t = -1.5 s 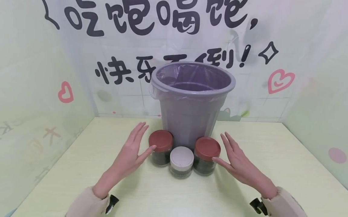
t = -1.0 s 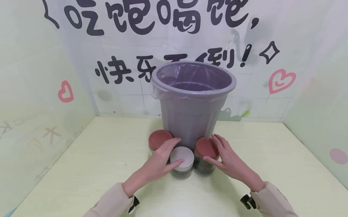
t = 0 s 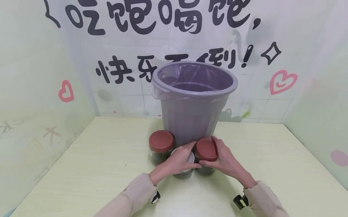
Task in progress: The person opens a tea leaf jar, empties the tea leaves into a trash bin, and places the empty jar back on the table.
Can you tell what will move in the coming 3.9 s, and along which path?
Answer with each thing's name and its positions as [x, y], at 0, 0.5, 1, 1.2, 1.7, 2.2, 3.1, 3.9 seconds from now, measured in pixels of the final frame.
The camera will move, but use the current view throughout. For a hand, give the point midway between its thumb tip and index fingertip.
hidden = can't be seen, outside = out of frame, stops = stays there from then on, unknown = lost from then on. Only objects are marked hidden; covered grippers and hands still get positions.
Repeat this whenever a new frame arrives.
clear glass tea jar: [206, 166] [206, 168] [206, 175] [206, 177] [204, 183] [198, 191] [190, 194] [187, 201]
red jar lid: [207, 148] [208, 151] [209, 159] [208, 162] [206, 168] [199, 174] [192, 177] [187, 182]
left hand: [196, 154] [195, 158] [198, 163] [199, 164] [198, 169] [185, 177] [186, 179] [182, 185]
right hand: [200, 149] [201, 152] [202, 159] [202, 162] [197, 170] [191, 175] [183, 177] [187, 164]

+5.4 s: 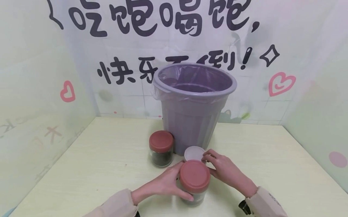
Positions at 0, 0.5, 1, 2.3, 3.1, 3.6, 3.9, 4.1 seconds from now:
clear glass tea jar: [194, 192] [198, 190] [195, 186] [188, 178] stops
red jar lid: [195, 175] [199, 172] [197, 169] [189, 161] stops
small jar with white lid: [195, 157] [201, 156] [205, 157] [209, 154] stops
left hand: [189, 180] [192, 176] [190, 173] [185, 168] [185, 172] [184, 171] stops
right hand: [198, 165] [205, 163] [207, 162] [181, 161] [179, 163] [180, 163] [181, 160] [181, 160]

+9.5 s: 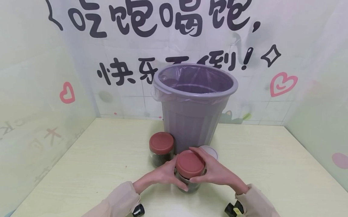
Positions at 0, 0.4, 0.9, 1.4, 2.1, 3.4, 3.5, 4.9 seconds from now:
clear glass tea jar: [189, 181] [189, 179] [190, 173] [189, 174] [190, 174] [189, 174] [188, 173] [137, 77]
red jar lid: [191, 163] [193, 160] [218, 151] [227, 147] [219, 150] stops
left hand: [184, 170] [183, 170] [182, 172] [182, 172] [182, 172] [183, 175] [182, 174] [134, 77]
right hand: [184, 163] [187, 160] [211, 151] [223, 146] [216, 151] [217, 143] [219, 142] [227, 77]

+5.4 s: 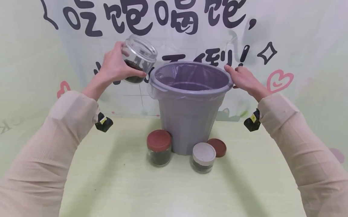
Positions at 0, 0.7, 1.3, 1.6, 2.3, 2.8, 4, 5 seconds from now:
clear glass tea jar: [138, 59] [146, 50] [155, 54] [160, 53] [167, 50] [171, 47] [174, 47] [179, 54]
left hand: [132, 61] [141, 52] [149, 54] [152, 54] [158, 48] [163, 47] [173, 44] [180, 54]
right hand: [222, 71] [216, 73] [218, 80] stops

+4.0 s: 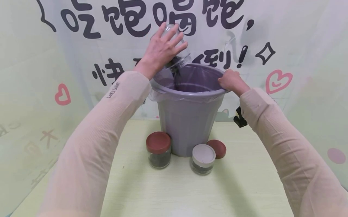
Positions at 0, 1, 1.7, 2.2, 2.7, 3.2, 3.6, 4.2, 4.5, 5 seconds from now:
clear glass tea jar: [172, 48] [177, 55] [184, 67] [180, 70] [181, 68] [181, 67] [182, 67] [182, 66] [178, 62] [167, 53]
left hand: [171, 45] [178, 55] [182, 71] [178, 66] [181, 69] [178, 69] [178, 66] [178, 66] [174, 66] [163, 49]

